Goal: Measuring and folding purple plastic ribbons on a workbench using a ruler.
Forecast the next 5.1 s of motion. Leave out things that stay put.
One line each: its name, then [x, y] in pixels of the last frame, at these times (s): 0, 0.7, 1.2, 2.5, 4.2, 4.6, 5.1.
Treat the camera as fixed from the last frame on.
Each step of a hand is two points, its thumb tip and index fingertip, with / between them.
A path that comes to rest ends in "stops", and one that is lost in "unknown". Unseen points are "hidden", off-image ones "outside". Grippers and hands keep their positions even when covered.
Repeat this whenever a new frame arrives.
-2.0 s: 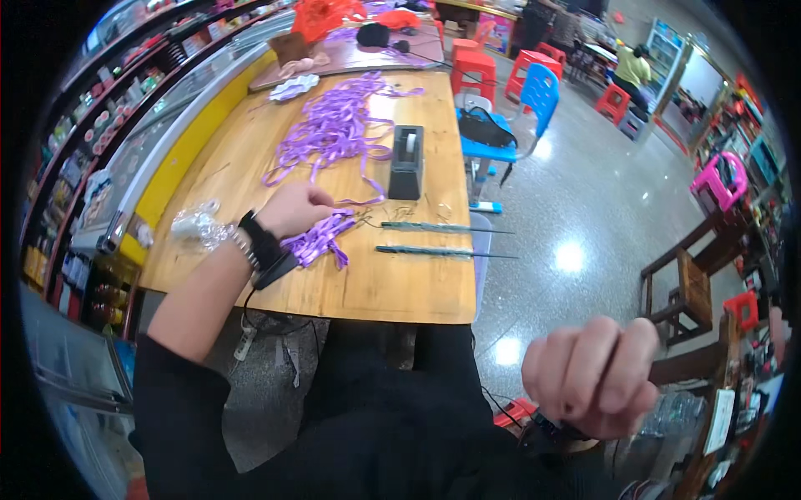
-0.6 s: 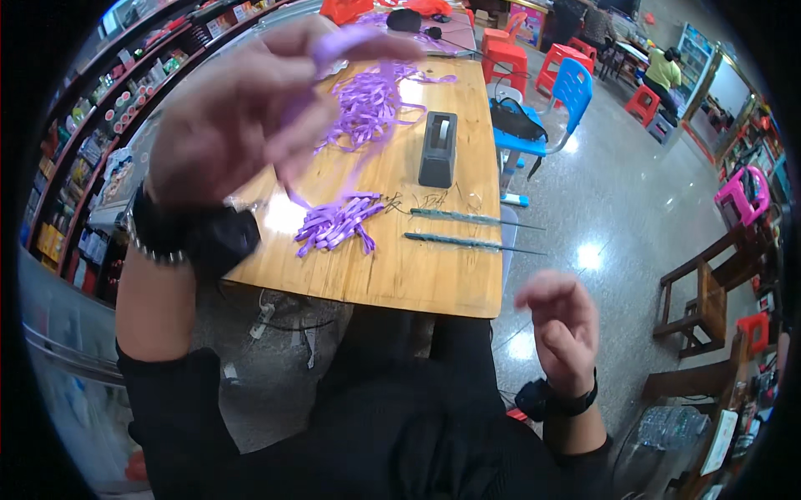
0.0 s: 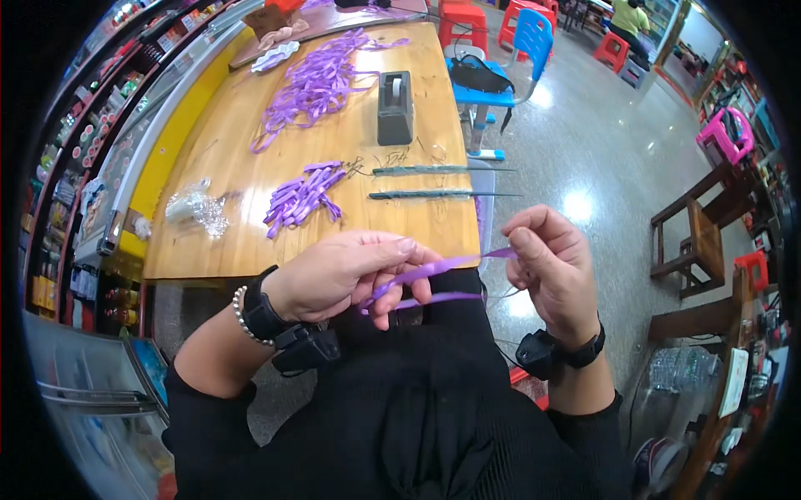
purple ribbon loop: [432, 269] [453, 283] [457, 280] [508, 225] [482, 221] [509, 216] [495, 202]
left hand: [407, 242]/[436, 263] [439, 285]/[461, 261] [440, 292]/[455, 259] [387, 243]/[400, 229] [365, 172]/[355, 212] [391, 225]/[404, 236] [379, 206]/[392, 222]
right hand: [515, 230]/[506, 230] [476, 278]/[464, 246] [465, 271]/[461, 272] [611, 216]/[595, 189] [579, 232]/[570, 250] [608, 207]/[591, 216] [584, 206]/[578, 200]

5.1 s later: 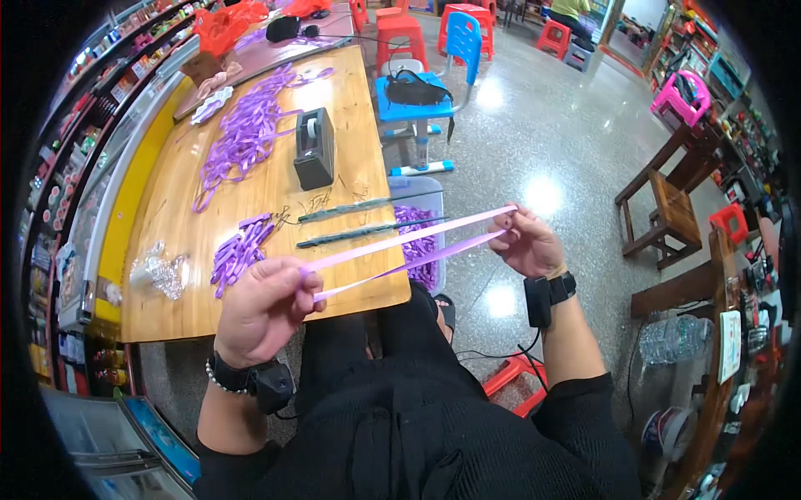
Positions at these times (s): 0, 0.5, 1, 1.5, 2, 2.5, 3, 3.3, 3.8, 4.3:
purple ribbon loop: [407, 237] [394, 244] [398, 250] [396, 288] [405, 297] [417, 291] stops
left hand: [281, 271]/[295, 284] [329, 304]/[337, 307] [355, 307]/[364, 311] [377, 394]/[391, 381] [389, 426]/[423, 387] [403, 412]/[440, 375] [421, 411]/[449, 374] [417, 409]/[445, 373] [407, 407]/[435, 372] [395, 416]/[425, 372]
right hand: [518, 214]/[511, 210] [457, 182]/[452, 180] [432, 187]/[427, 186] [404, 198]/[395, 196] [438, 223]/[437, 234] [430, 279]/[412, 284] [433, 294]/[425, 292] [431, 297]/[424, 302] [429, 325]/[424, 331] [432, 362]/[427, 362]

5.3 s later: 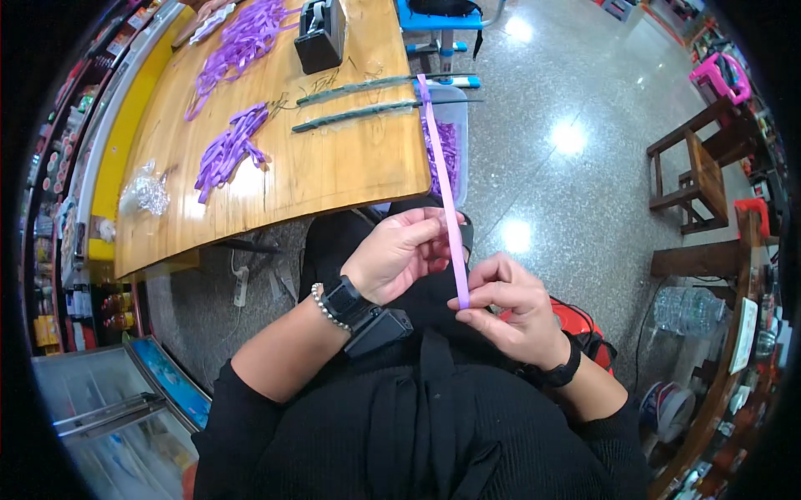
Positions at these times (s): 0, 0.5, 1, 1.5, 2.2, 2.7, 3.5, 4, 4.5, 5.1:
purple ribbon loop: [446, 192] [460, 188] [455, 187] [447, 182] [442, 189] [445, 187] [437, 185] [431, 196] [413, 191] [430, 195]
left hand: [439, 216]/[456, 219] [471, 239]/[488, 231] [462, 242]/[463, 243] [455, 283]/[451, 286] [435, 207]/[456, 212] [430, 194]/[451, 195] [445, 286]/[455, 290] [428, 328]/[443, 313] [413, 336]/[433, 309] [409, 370]/[453, 302]
right hand: [462, 318]/[459, 306] [487, 312]/[481, 299] [478, 310]/[467, 295] [463, 295]/[460, 286] [455, 304]/[459, 297] [460, 302]/[465, 299] [457, 307]/[455, 293] [462, 162]/[447, 164] [417, 107]/[413, 117] [427, 140]/[427, 148]

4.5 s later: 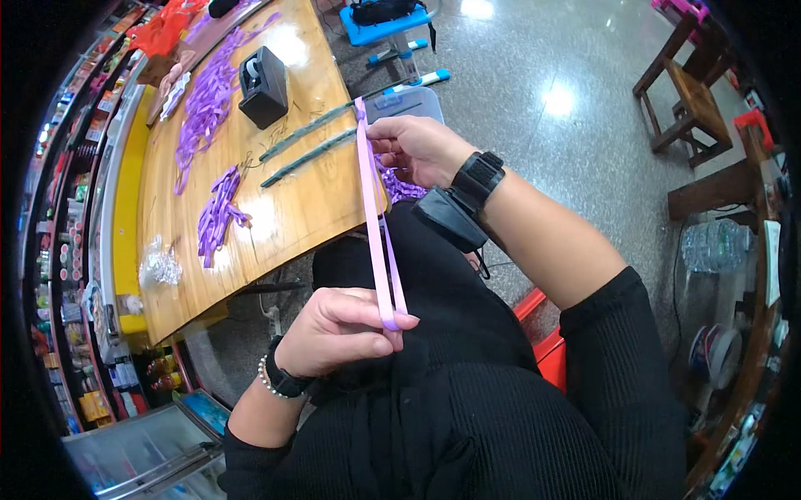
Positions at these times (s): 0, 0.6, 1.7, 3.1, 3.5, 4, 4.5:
purple ribbon loop: [373, 215] [386, 216] [393, 202] [398, 208] [403, 207] [406, 198] [410, 193]
left hand: [393, 352]/[410, 323] [391, 384]/[426, 313] [398, 378]/[423, 281] [421, 283]/[440, 279] [420, 244]/[432, 244] [406, 205]/[419, 202] [411, 198]/[418, 196]
right hand: [366, 129]/[365, 140] [380, 159]/[382, 168] [434, 263]/[432, 266] [437, 322]/[423, 322] [442, 322]/[422, 317] [449, 314]/[432, 304] [458, 306]/[442, 299]

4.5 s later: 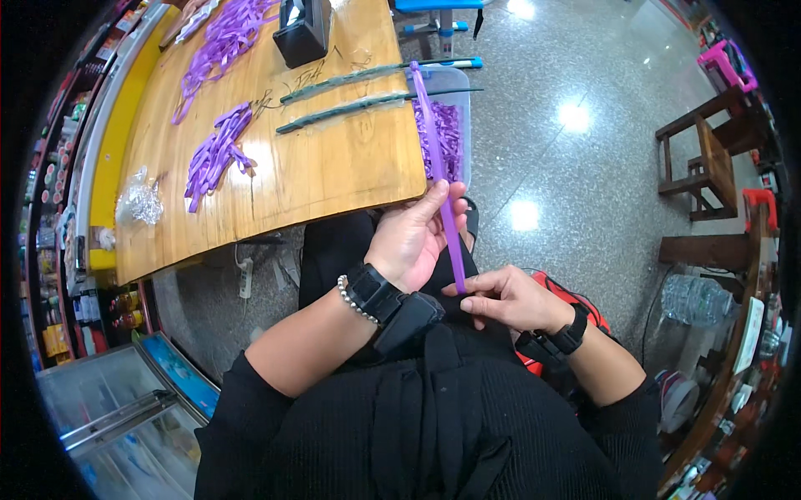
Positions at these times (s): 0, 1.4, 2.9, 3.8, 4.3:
purple ribbon loop: [439, 177] [436, 165] [432, 160] [425, 149] [432, 163]
left hand: [442, 183]/[447, 183] [435, 169]/[446, 161] [433, 171]/[447, 172] [377, 121]/[392, 115] [410, 83]/[416, 79]
right hand: [462, 306]/[445, 295] [452, 282]/[444, 268] [470, 263]/[455, 263] [444, 229]/[440, 228] [451, 256]/[442, 256]

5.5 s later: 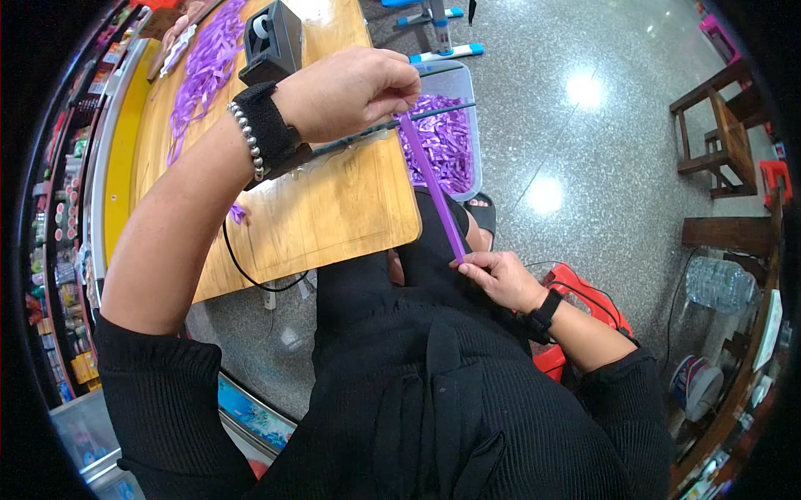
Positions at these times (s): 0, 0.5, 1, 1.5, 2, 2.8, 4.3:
purple ribbon loop: [432, 185] [432, 183] [426, 152] [415, 129] [413, 90] [401, 80] [386, 59]
left hand: [403, 105]/[400, 98] [404, 107]/[401, 101] [397, 131]/[399, 124] [387, 152]/[401, 130] [379, 168]/[403, 125] stops
right hand: [464, 266]/[457, 264] [464, 261]/[459, 260] [455, 195]/[448, 196] [423, 121]/[419, 121] [417, 58]/[413, 57] [390, 40]/[389, 38] [367, 15]/[352, 10]

